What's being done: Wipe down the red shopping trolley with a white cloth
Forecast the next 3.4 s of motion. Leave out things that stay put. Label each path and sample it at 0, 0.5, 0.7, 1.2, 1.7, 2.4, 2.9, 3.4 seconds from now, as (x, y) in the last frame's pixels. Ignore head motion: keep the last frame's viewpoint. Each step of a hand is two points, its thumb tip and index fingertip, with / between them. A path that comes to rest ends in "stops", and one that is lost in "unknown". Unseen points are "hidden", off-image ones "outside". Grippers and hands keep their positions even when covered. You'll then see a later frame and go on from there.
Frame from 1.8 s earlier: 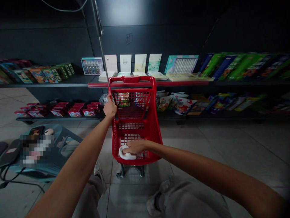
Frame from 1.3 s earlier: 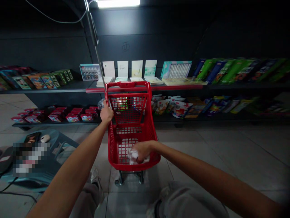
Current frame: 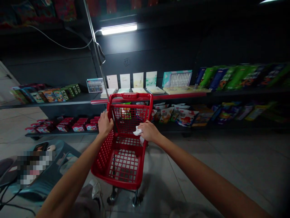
red shopping trolley: (125, 139) (123, 139) (122, 139) (128, 135) (138, 134) (137, 132) stops
white cloth: (139, 132) (137, 134) (136, 134) (137, 137) (129, 148) (168, 128) (133, 154) (137, 153)
left hand: (112, 118)/(109, 111) (137, 177)/(135, 173) (132, 177)/(129, 174) (122, 173)/(119, 167) (124, 165)/(120, 162) (122, 159)/(118, 163) (122, 154)/(118, 162) (121, 155)/(115, 162)
right hand: (141, 132)/(140, 132) (139, 133)/(138, 134) (141, 133)/(139, 132) (140, 135)/(140, 134) (132, 148)/(132, 149) (170, 131)/(170, 124) (133, 155)/(136, 143) (140, 150)/(140, 150)

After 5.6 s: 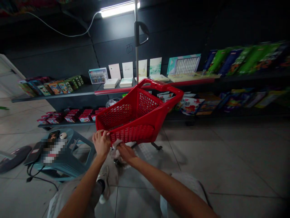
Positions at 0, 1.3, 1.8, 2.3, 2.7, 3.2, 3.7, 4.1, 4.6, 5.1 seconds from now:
red shopping trolley: (136, 115) (133, 113) (132, 113) (131, 113) (130, 116) (131, 118) (125, 115) stops
white cloth: (116, 148) (153, 133) (141, 142) (136, 130) (154, 113) (144, 114) (133, 118) (134, 110) (142, 101) (151, 93)
left hand: (108, 133)/(109, 133) (119, 126)/(116, 122) (120, 126)/(116, 122) (118, 126)/(116, 123) (117, 123)/(115, 124) (111, 119)/(112, 123) (141, 132)/(122, 117) (135, 133)/(121, 118) (130, 135)/(119, 121) (129, 133)/(117, 119)
right hand: (121, 150)/(118, 147) (147, 135)/(151, 134) (137, 139)/(137, 141) (133, 135)/(134, 136) (164, 113)/(164, 105) (145, 117)/(146, 110) (136, 121)/(140, 116) (142, 109)/(138, 107) unknown

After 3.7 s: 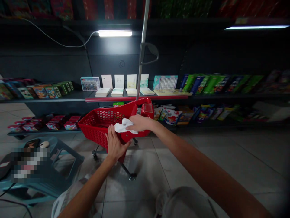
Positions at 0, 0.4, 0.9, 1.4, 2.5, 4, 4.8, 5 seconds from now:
red shopping trolley: (117, 124) (116, 125) (116, 125) (115, 125) (112, 124) (102, 128) (97, 131) (102, 132)
white cloth: (124, 126) (125, 119) (132, 112) (140, 105) (129, 115) (142, 98) (129, 104) (130, 111)
left hand: (130, 140)/(114, 125) (125, 141)/(113, 126) (121, 142)/(111, 129) (119, 141)/(109, 127) (116, 138)/(107, 124) (117, 134)/(115, 124) (98, 135)/(100, 134) (97, 136)/(99, 134)
right hand: (127, 129)/(130, 125) (132, 118)/(129, 117) unknown

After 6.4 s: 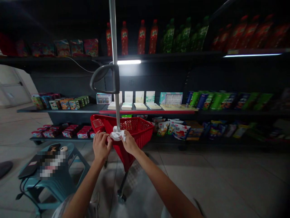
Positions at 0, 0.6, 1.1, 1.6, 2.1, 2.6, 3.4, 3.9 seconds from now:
white cloth: (117, 134) (134, 136) (147, 134) (117, 133) (108, 159) (114, 154) (152, 137) (123, 143)
left hand: (109, 138)/(110, 136) (92, 133)/(94, 129) (109, 135)/(104, 133) (110, 132)/(108, 133) (111, 132)/(108, 132) stops
right hand: (120, 136)/(118, 134) (143, 139)/(137, 133) (150, 139)/(151, 132) (116, 143)/(115, 135) (112, 162)/(110, 162) (120, 155)/(117, 154) (151, 138)/(153, 134) (120, 151)/(122, 144)

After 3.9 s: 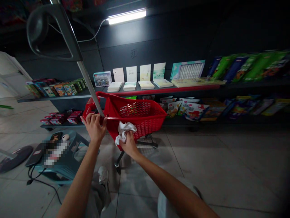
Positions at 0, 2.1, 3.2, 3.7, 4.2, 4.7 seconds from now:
white cloth: (124, 131) (129, 135) (151, 130) (124, 147) (128, 133) (132, 115)
right hand: (121, 140)/(123, 132) (124, 140)/(127, 137) (145, 127)/(148, 126) (122, 143)/(121, 144) unknown

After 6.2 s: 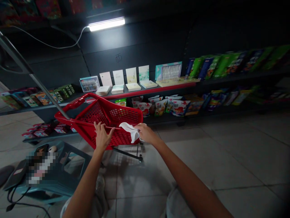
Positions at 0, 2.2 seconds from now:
white cloth: (130, 130) (142, 139)
left hand: (113, 128)/(107, 126) (118, 133)/(116, 139)
right hand: (139, 131)/(133, 129) (138, 139)/(138, 137)

